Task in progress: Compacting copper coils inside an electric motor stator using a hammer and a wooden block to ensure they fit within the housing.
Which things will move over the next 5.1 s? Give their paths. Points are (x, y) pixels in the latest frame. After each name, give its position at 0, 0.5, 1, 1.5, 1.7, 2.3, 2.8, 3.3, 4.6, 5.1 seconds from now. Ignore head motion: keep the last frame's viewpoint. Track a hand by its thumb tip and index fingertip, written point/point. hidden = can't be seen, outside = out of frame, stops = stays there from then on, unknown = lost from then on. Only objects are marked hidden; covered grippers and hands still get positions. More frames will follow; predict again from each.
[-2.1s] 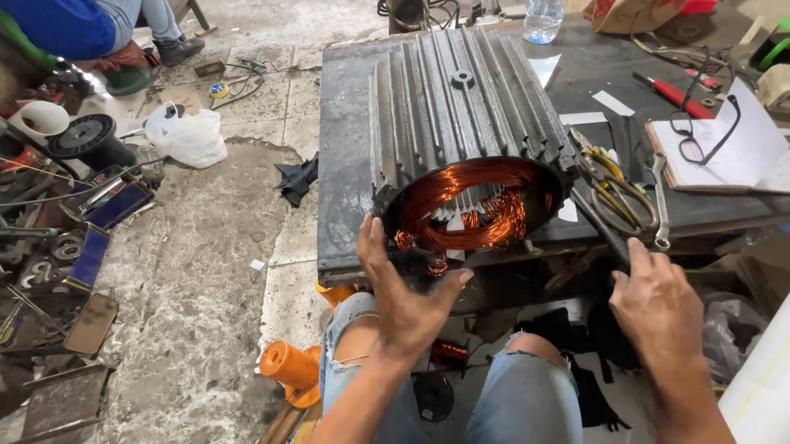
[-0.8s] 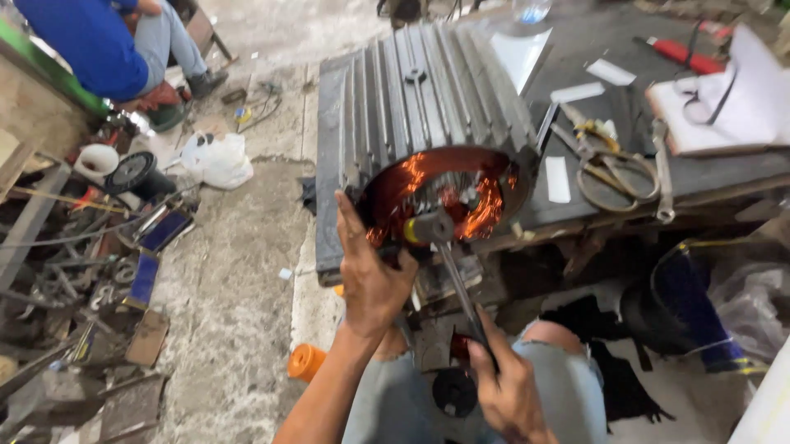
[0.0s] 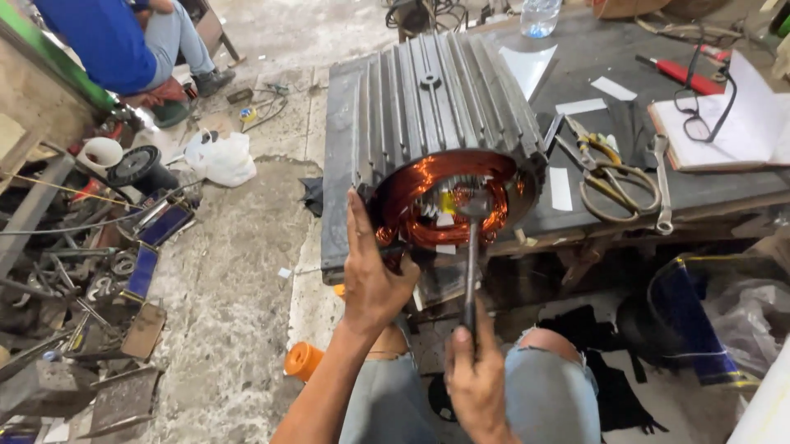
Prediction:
yellow-faced mallet with black handle: (472, 271) (463, 276) (484, 262) (496, 275) (496, 279) (507, 293) (529, 288) (526, 274) (586, 199) (586, 199)
left hand: (401, 253)/(349, 194) (404, 254)/(348, 194) (409, 257)/(354, 196) (409, 259)/(354, 202) (408, 257)/(352, 203) (404, 263)/(343, 203) (429, 241)/(348, 203) (427, 229)/(349, 203) (441, 230)/(346, 203) (440, 233)/(348, 207)
right hand: (462, 323)/(467, 289) (471, 335)/(481, 299) (501, 327)/(510, 284) (522, 330)/(532, 289) (529, 335)/(536, 299) (550, 314)/(545, 290) (579, 298)/(575, 280) (570, 296)/(569, 276) (462, 240)/(455, 231) (462, 231)/(456, 226)

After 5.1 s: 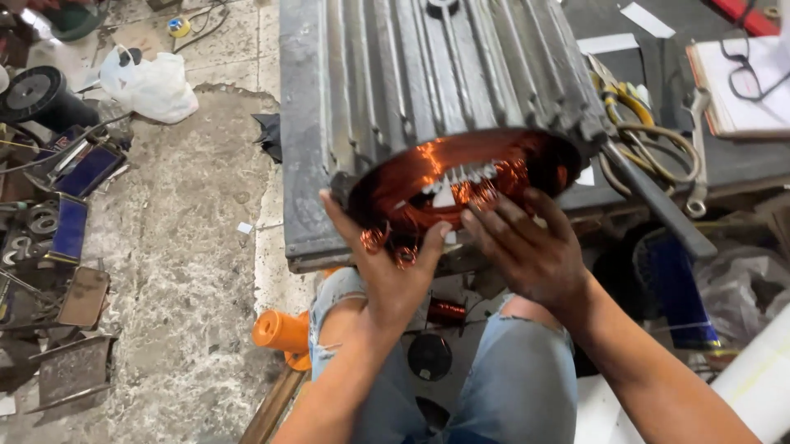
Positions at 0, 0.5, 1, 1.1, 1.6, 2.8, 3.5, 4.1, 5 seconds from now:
finned motor stator with copper coils: (454, 99) (454, 99) (454, 99) (454, 99) (454, 99) (457, 100) (432, 115) (454, 99) (390, 107)
left hand: (441, 227)/(320, 196) (424, 288)/(320, 215) (329, 279)/(276, 215) (316, 271)/(266, 203) outside outside outside outside (234, 16)/(234, 78)
right hand: (474, 233)/(466, 224) (532, 238)/(534, 242) (527, 224)/(538, 215) (533, 218)/(545, 214) (641, 220)/(632, 209) (546, 338)/(540, 276) (526, 79)/(500, 32) (534, 61)/(525, 12) outside

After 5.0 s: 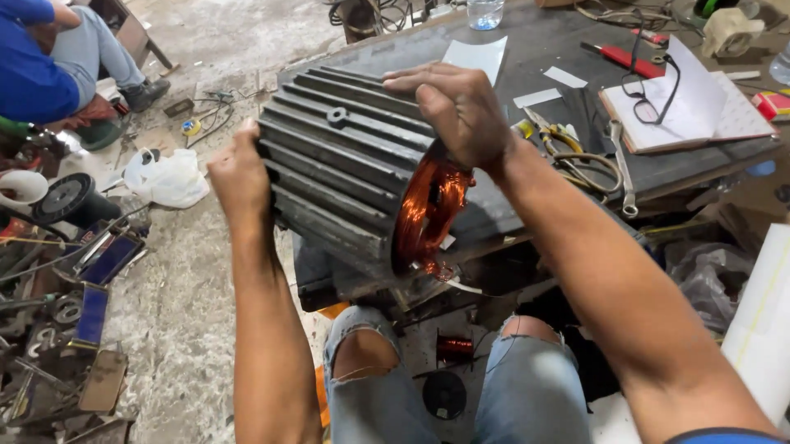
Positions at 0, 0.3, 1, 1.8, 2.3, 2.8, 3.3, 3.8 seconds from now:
finned motor stator with copper coils: (360, 170) (367, 176) (359, 179) (340, 181) (364, 183) (361, 181) (362, 171) (349, 179)
left hand: (249, 126)/(250, 166) (262, 133)/(276, 159) (260, 104)/(282, 125) (265, 116)/(287, 127) (280, 153)/(278, 161) (285, 95)/(311, 107) (284, 133)/(292, 155) (241, 110)/(273, 139)
right hand: (421, 94)/(390, 92) (479, 138)/(473, 132) (428, 228)/(440, 174) (346, 213)/(358, 170) (436, 162)/(425, 116) (407, 158)/(423, 122) (429, 130)/(415, 85) (440, 161)/(435, 123)

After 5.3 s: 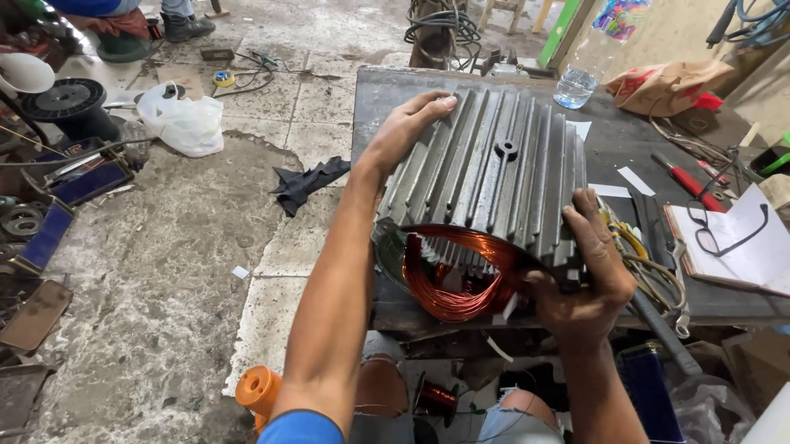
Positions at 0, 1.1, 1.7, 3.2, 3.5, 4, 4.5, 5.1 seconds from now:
finned motor stator with copper coils: (484, 200) (508, 188) stops
left hand: (449, 102)/(452, 91) (475, 342)/(472, 327) (467, 304)/(475, 287) (466, 316)/(460, 306) (473, 310)/(464, 311) (470, 307)/(465, 307) (467, 309)/(468, 295) (467, 304)/(479, 286)
right hand: (528, 274)/(570, 209) (544, 356)/(549, 334) (503, 324)/(491, 299) (513, 310)/(498, 300) (507, 310)/(510, 308) (505, 315)/(507, 303) (501, 311)/(504, 295) (502, 308)/(503, 291)

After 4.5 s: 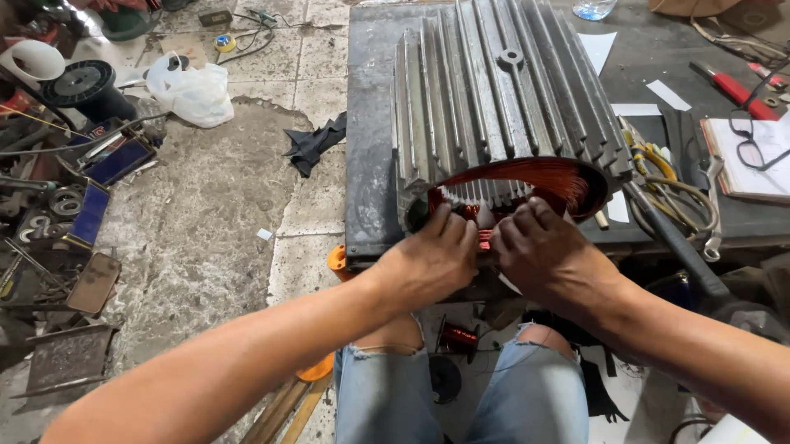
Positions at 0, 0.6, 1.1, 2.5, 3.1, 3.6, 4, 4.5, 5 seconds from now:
finned motor stator with copper coils: (506, 117) (506, 117) (506, 117) (506, 117) (506, 117) (502, 117) (506, 122) (502, 127) (529, 115)
left hand: (463, 251)/(465, 237) (460, 246)/(473, 227) (455, 238)/(460, 231) (454, 259)/(466, 232) (491, 248)/(496, 224) (474, 231)/(483, 218) (478, 235)/(482, 211) (472, 262)/(399, 218) (472, 210)/(407, 174)
right hand: (502, 252)/(505, 236) (501, 249)/(503, 232) (499, 240)/(501, 233) (482, 294)/(482, 278) (580, 225)/(633, 176) (519, 207)/(558, 192) (515, 201)/(569, 178) (635, 208)/(645, 135) (645, 168)/(649, 115)

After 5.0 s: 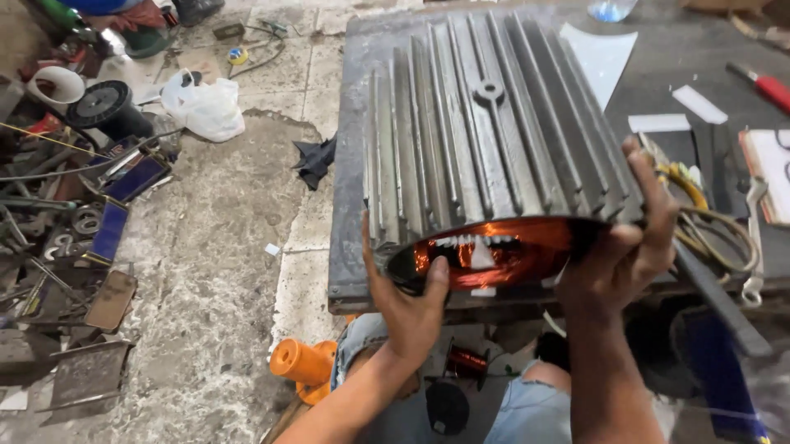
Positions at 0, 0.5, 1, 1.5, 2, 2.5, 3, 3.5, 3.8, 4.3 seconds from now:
yellow-faced mallet with black handle: (710, 286) (710, 286) (658, 245) (751, 327) (606, 303) (576, 393) (568, 339) (591, 284) (584, 333) (589, 308)
left hand: (440, 260)/(364, 222) (486, 283)/(384, 246) (501, 285)/(518, 267) (488, 312)/(501, 287) (478, 303)/(489, 277) (480, 310)/(495, 278) (476, 307)/(487, 274) stops
right hand: (628, 235)/(639, 159) (666, 209)/(670, 150) (652, 251)/(663, 227) (708, 396)/(764, 352) (628, 381)/(616, 332) (634, 411)/(589, 371) (643, 395)/(589, 354) (645, 391)/(609, 321) (642, 397)/(607, 340) (644, 404)/(611, 345)

